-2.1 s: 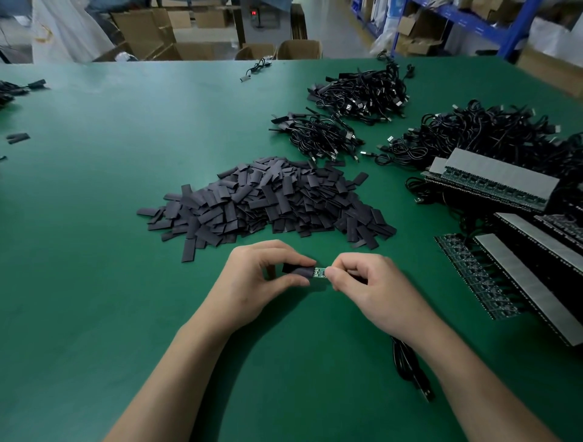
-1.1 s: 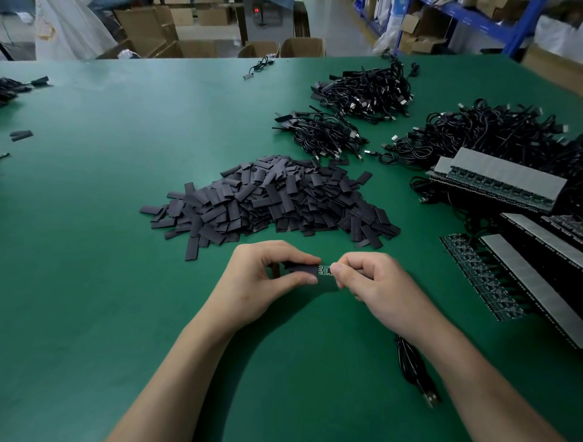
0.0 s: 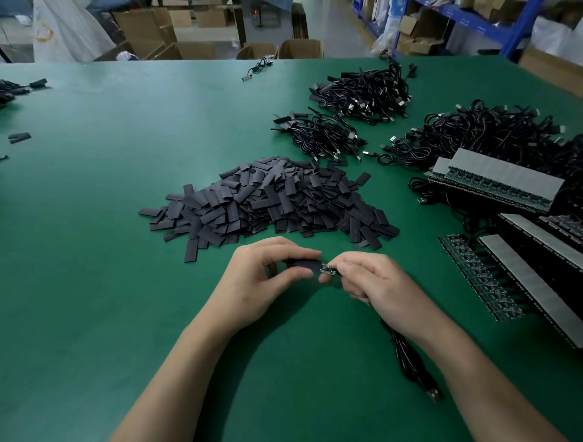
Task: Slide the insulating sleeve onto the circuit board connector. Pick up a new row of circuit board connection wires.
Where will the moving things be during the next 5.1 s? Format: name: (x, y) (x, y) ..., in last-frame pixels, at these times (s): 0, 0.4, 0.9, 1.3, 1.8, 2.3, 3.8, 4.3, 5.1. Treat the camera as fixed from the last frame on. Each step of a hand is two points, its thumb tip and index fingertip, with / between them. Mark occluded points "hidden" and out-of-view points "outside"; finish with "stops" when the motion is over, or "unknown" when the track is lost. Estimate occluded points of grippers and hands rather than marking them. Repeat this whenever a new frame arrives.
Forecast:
dark insulating sleeve: (305, 265) (305, 265) (311, 270) (311, 273) (311, 268) (314, 272) (305, 239) (274, 217) hidden
black USB cable with small circuit board: (402, 346) (404, 347) (404, 348) (406, 350) (405, 343) (407, 346) (377, 324) (352, 272) (330, 136)
left hand: (309, 271)/(317, 255) (309, 271)/(315, 256) (318, 275)/(321, 260) (320, 281)/(323, 263) (319, 273)/(319, 259) (324, 275)/(326, 263) (293, 237)/(292, 229) (259, 222)/(258, 208) (316, 261)/(331, 232)
right hand: (339, 262)/(323, 280) (330, 270)/(326, 279) (331, 269)/(328, 283) (330, 269)/(327, 281) (337, 265)/(328, 281) (334, 267)/(327, 286) (330, 269)/(325, 265) (326, 275)/(339, 288) (324, 138)/(332, 131)

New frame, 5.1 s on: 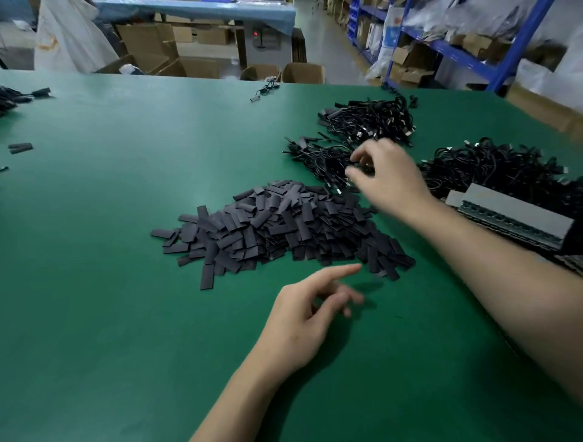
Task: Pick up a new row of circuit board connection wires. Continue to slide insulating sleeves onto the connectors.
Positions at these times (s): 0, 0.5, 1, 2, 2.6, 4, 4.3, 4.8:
row of circuit boards with black cables: (515, 212) (515, 212) (515, 212) (519, 220) (546, 190) (466, 393) (376, 331) (353, 325)
left hand: (343, 294)/(359, 265) (417, 289)/(416, 258) (506, 208)/(530, 182) (507, 227)/(510, 187) (536, 192)/(532, 159) (457, 429)/(436, 430) (380, 330)/(366, 327) (338, 306)/(338, 316)
right hand: (346, 168)/(352, 161) (418, 306)/(425, 292) (433, 315)/(430, 289) (403, 301)/(415, 273) (403, 302)/(414, 277) (411, 302)/(419, 274) (421, 300)/(414, 279) (345, 293)/(342, 299)

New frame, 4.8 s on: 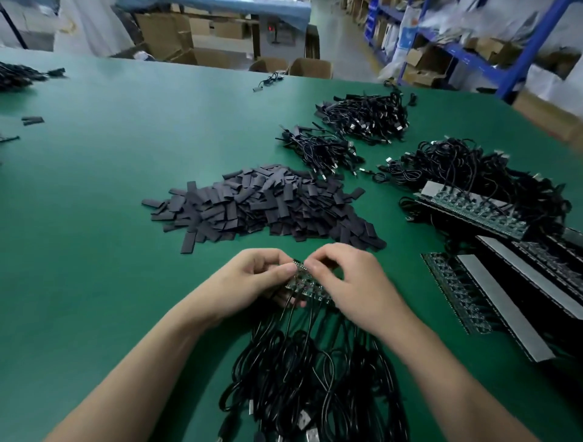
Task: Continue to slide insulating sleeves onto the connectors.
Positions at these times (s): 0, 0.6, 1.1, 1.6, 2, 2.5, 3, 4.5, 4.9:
row of circuit boards with black cables: (314, 292) (314, 291) (331, 300) stops
black USB cable with small circuit board: hidden (269, 332) (276, 316) (347, 260) (384, 299) (356, 274) (349, 273) (360, 288) (357, 292)
dark insulating sleeve: hidden hidden hidden (260, 197) (321, 234) (322, 267) (311, 268) (300, 272) (308, 280)
left hand: (297, 269)/(298, 280) (297, 271)/(297, 275) (289, 236)/(302, 237) (276, 205)/(268, 183) (321, 246)/(322, 209) (327, 284)/(321, 249) (317, 269)/(319, 254) (309, 278)/(309, 264) (316, 284)/(315, 269)
right hand: (306, 260)/(304, 267) (295, 264)/(299, 277) (296, 261)/(289, 276) (406, 197)/(374, 212) (349, 229)/(346, 255) (326, 256)/(331, 277) (322, 261)/(318, 271) (327, 273)/(338, 301) (322, 279)/(328, 304)

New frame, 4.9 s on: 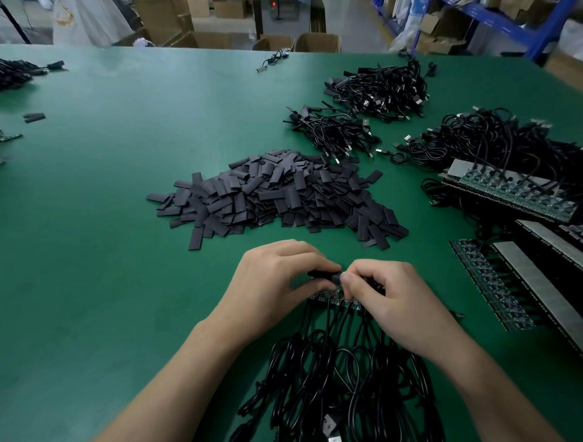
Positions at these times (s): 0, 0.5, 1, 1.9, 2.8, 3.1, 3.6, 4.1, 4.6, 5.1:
row of circuit boards with black cables: (348, 297) (348, 297) (348, 297) (348, 297) (360, 298) (360, 292) (349, 286) (357, 292) (351, 298) (351, 298)
black USB cable with small circuit board: (380, 287) (384, 284) (383, 283) (367, 297) (343, 87) (326, 128) (326, 128) hidden hidden hidden
dark insulating sleeve: (325, 275) (320, 266) (329, 268) (335, 254) (313, 65) (290, 128) stops
black USB cable with small circuit board: hidden hidden hidden hidden hidden hidden (289, 338) (284, 332) (350, 309) (398, 317)
left hand: (335, 281)/(333, 265) (330, 274)/(327, 256) (335, 273)/(332, 253) (320, 246)/(321, 243) (341, 287)/(326, 269) (320, 272)/(324, 263) (319, 267)/(320, 269) (313, 258)/(316, 261) (299, 185)/(295, 188) (300, 181)/(284, 188)
right hand: (342, 276)/(350, 303) (346, 275)/(350, 290) (346, 273)/(346, 288) (341, 268)/(339, 281) (343, 87)/(353, 90) (320, 148)/(320, 153) (323, 274)/(327, 277) (325, 279)/(327, 274) (390, 222)/(375, 249) (378, 227)/(359, 255)

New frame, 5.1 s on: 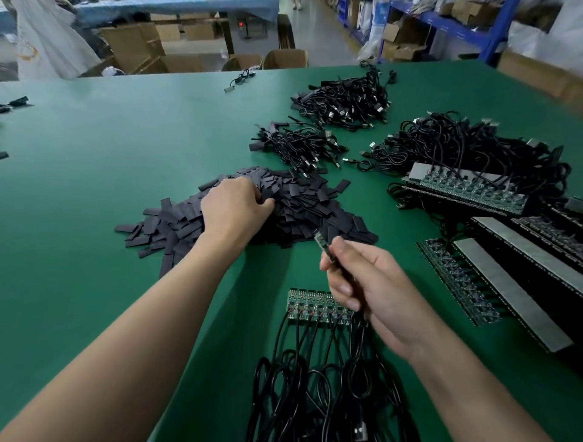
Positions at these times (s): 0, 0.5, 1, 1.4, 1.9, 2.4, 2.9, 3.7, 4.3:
black USB cable with small circuit board: (361, 328) (370, 349) (365, 348) (367, 349) (373, 357) (370, 356) (363, 346) (349, 337) (347, 319)
dark insulating sleeve: (263, 196) (282, 248) (279, 272) (280, 281) (281, 286) (285, 285) (290, 274) (291, 261) (282, 232)
left hand: (268, 198)/(253, 206) (283, 262)/(284, 240) (278, 278)/(285, 262) (283, 284)/(289, 267) (284, 290)/(293, 274) (288, 290)/(293, 273) (286, 280)/(286, 252) (283, 264)/(282, 241) (261, 246)/(262, 228)
right hand: (335, 240)/(320, 269) (319, 257)/(319, 282) (308, 273)/(320, 295) (308, 276)/(318, 298) (307, 280)/(317, 302) (306, 282)/(309, 299) (305, 281)/(299, 290) (303, 280)/(297, 294) (313, 265)/(310, 277)

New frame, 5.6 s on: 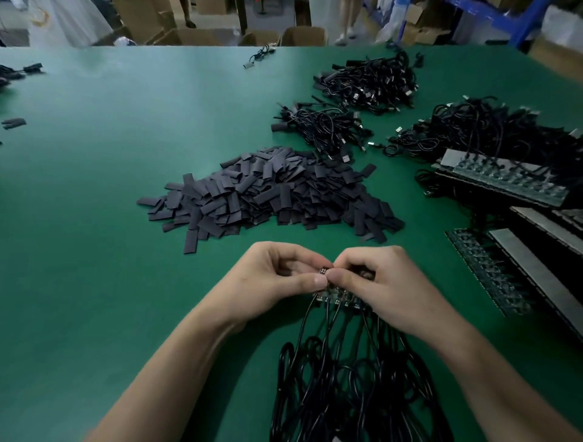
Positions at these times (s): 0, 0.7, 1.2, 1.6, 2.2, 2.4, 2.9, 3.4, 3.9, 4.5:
black USB cable with small circuit board: (291, 351) (293, 348) (292, 346) (297, 331) (376, 297) (443, 270) (418, 333) stops
dark insulating sleeve: hidden hidden hidden hidden (283, 196) (289, 193) (332, 256) (332, 245) (323, 256) (312, 250)
left hand: (324, 284)/(331, 271) (327, 278)/(335, 270) (324, 279)/(330, 271) (322, 263)/(326, 252) (294, 210)/(282, 177) (296, 205)/(286, 175) (329, 274)/(342, 236) (325, 258)/(329, 254) (332, 264)/(328, 244) (319, 259)/(321, 241)
right hand: (324, 273)/(331, 287) (324, 272)/(329, 281) (324, 266)/(325, 278) (326, 258)/(324, 258) (428, 205)/(403, 229) (471, 179)/(459, 204) (337, 250)/(338, 262) (349, 244)/(341, 250) (340, 246)/(335, 260) (341, 255)/(348, 279)

